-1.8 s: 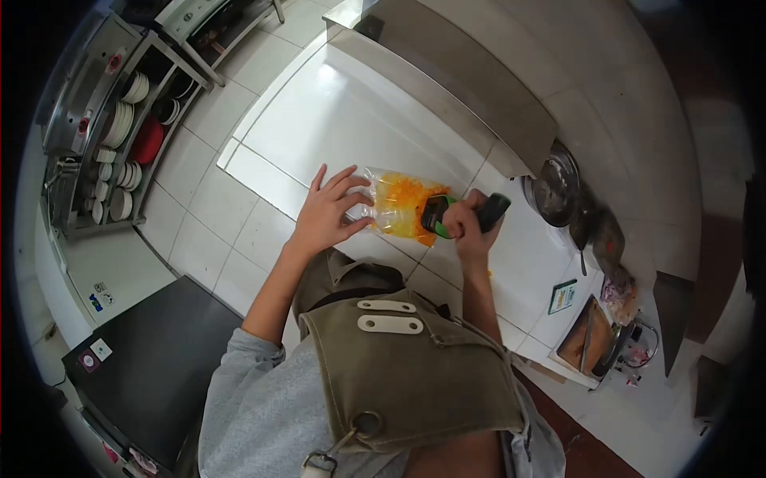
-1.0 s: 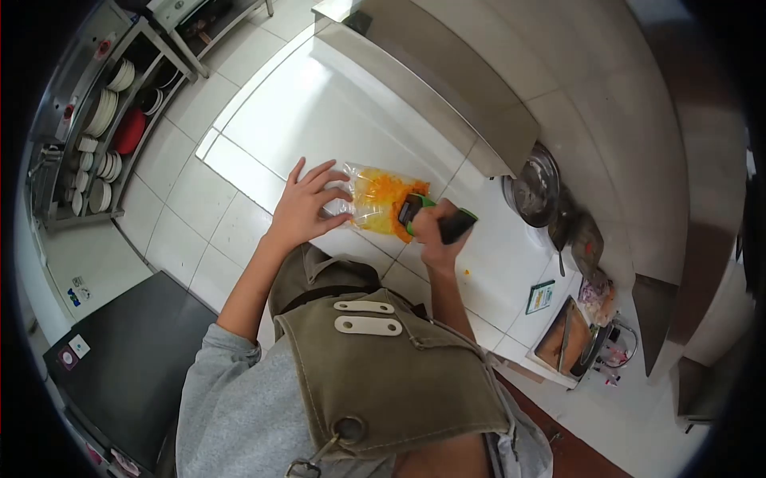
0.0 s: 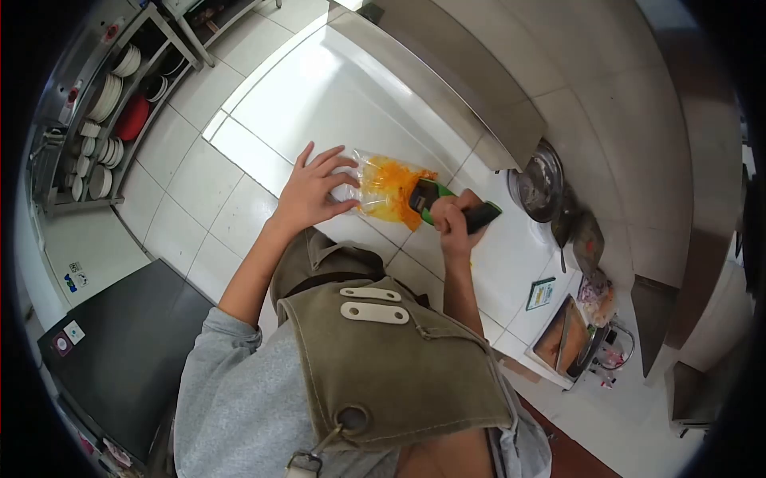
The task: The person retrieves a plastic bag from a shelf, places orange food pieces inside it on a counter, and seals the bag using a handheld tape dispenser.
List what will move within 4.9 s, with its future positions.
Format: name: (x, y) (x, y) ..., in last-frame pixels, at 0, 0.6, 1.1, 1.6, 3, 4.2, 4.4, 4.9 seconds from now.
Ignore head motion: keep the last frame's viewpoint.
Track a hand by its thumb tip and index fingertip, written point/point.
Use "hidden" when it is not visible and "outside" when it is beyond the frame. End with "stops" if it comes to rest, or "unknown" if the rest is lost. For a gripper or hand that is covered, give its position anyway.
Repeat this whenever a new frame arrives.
green and black knife sharpener: (450, 209) (450, 204) (438, 226) (465, 234) (417, 190) (467, 182) (467, 176) (468, 169)
right hand: (449, 203)/(457, 219) (448, 206)/(458, 219) (425, 224)/(438, 237) (460, 231)/(472, 245) (409, 184)/(419, 201) (466, 176)/(477, 190) (468, 168)/(483, 184) (464, 160)/(474, 175)

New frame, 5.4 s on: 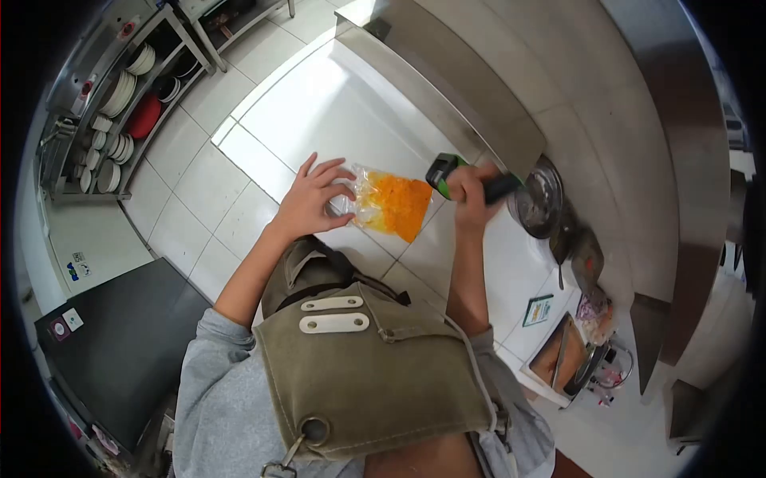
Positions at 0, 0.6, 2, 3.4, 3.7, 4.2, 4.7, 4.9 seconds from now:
green and black knife sharpener: (470, 182) (478, 190) (476, 182) (453, 174) (444, 172) (444, 170) (435, 167) (455, 190)
right hand: (464, 170)/(473, 187) (471, 180)/(481, 197) (461, 176)/(471, 187) (431, 167)/(442, 182) (429, 167)/(438, 181) (436, 161)/(448, 174) (426, 158)/(436, 169) (438, 179)/(447, 194)

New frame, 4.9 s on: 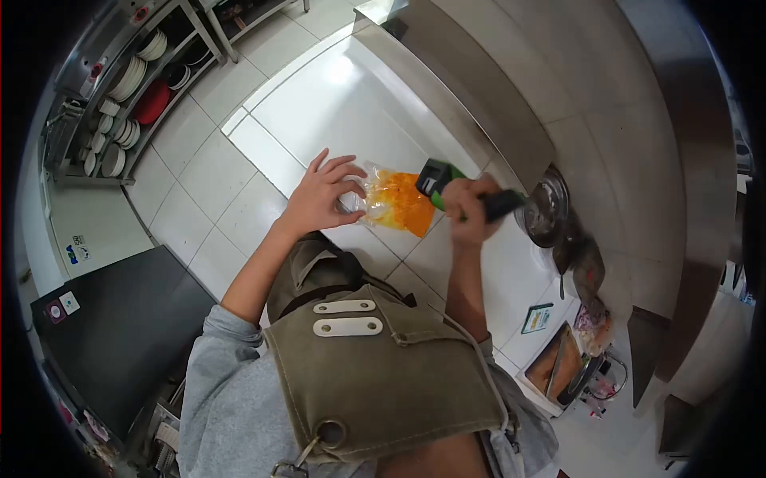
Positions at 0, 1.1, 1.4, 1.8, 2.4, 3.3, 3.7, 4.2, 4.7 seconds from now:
green and black knife sharpener: (467, 195) (466, 247) (483, 241) (447, 222) (482, 238) (472, 233) (436, 228) (430, 223) (411, 227)
right hand: (451, 183)/(459, 199) (467, 247)/(467, 261) (478, 233)/(478, 245) (458, 205)/(459, 217) (481, 235)/(484, 245) (470, 221)/(475, 236) (429, 216)/(436, 232) (434, 210)/(440, 225) (404, 218)/(415, 226)

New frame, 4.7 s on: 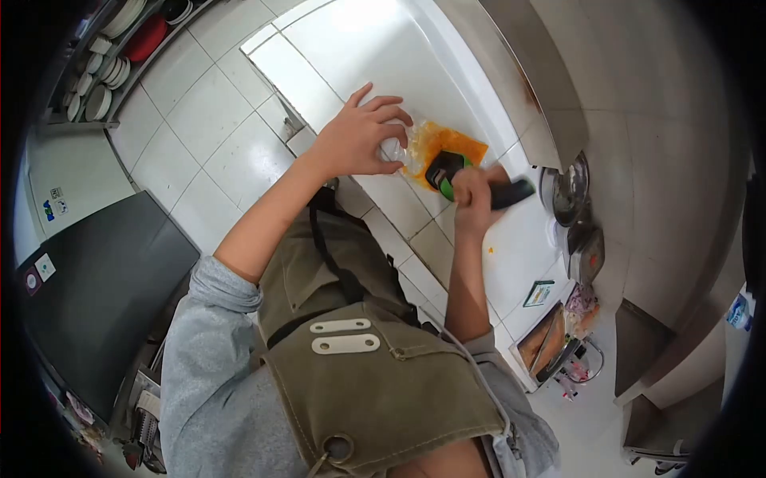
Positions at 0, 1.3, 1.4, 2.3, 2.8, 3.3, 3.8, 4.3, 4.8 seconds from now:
green and black knife sharpener: (474, 185) (477, 183) (488, 184) (496, 164) (492, 142) (457, 115) (462, 118) (473, 113) (495, 131)
left hand: (395, 159)/(395, 146) (395, 157)/(397, 146) (398, 156)/(397, 145) (393, 158)/(394, 144) (399, 149)/(393, 142) (398, 145)/(389, 138) (396, 146)/(388, 136) (396, 148)/(387, 140) (396, 141)/(387, 134)
right hand: (468, 174)/(479, 185) (470, 179)/(473, 202) (491, 182)/(490, 211) (514, 167)/(504, 189) (510, 143)/(507, 166) (467, 97)/(471, 125) (476, 107)/(479, 131) (483, 98)/(485, 122) (495, 110)/(499, 133)

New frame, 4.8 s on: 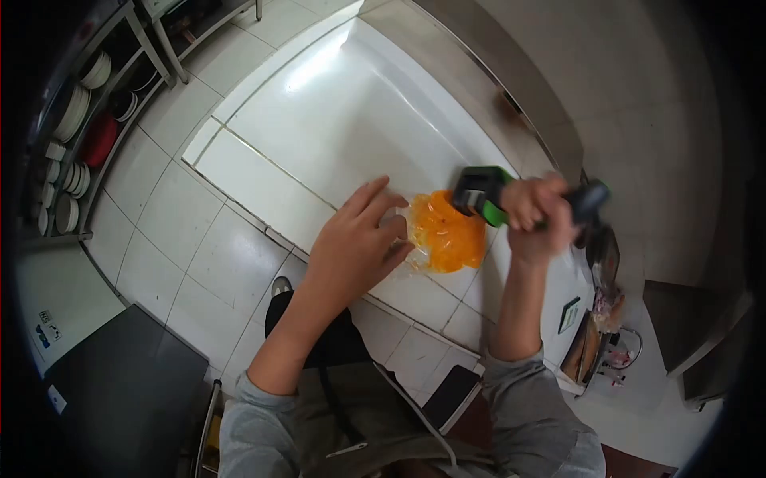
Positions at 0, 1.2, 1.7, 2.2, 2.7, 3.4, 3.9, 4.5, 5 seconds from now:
green and black knife sharpener: (523, 201) (525, 198) (543, 202) (526, 229) (502, 239) (528, 248) (515, 227) (529, 235) (513, 265)
right hand: (519, 174)/(527, 201) (526, 188)/(534, 208) (557, 188)/(556, 209) (534, 228)/(537, 247) (503, 235)/(508, 253) (565, 262)/(556, 282) (527, 222)/(532, 243) (543, 229)/(542, 249) (511, 275)/(519, 292)

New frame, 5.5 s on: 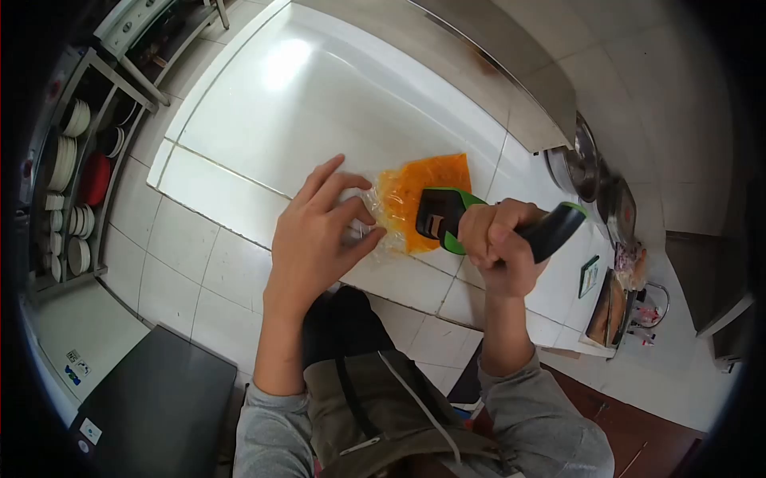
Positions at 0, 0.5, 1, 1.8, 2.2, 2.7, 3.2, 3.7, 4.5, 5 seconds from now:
green and black knife sharpener: (491, 227) (574, 214) (537, 173) (536, 171) (517, 161) (522, 145) (554, 160) (523, 196) (497, 226) (511, 257)
right hand: (492, 227)/(502, 250) (615, 221)/(603, 238) (548, 163)/(543, 188) (540, 163)/(551, 190) (525, 152)/(533, 179) (522, 123)/(528, 146) (581, 144)/(578, 170) (545, 183)/(546, 207) (518, 222)/(523, 245) (530, 267)/(527, 286)

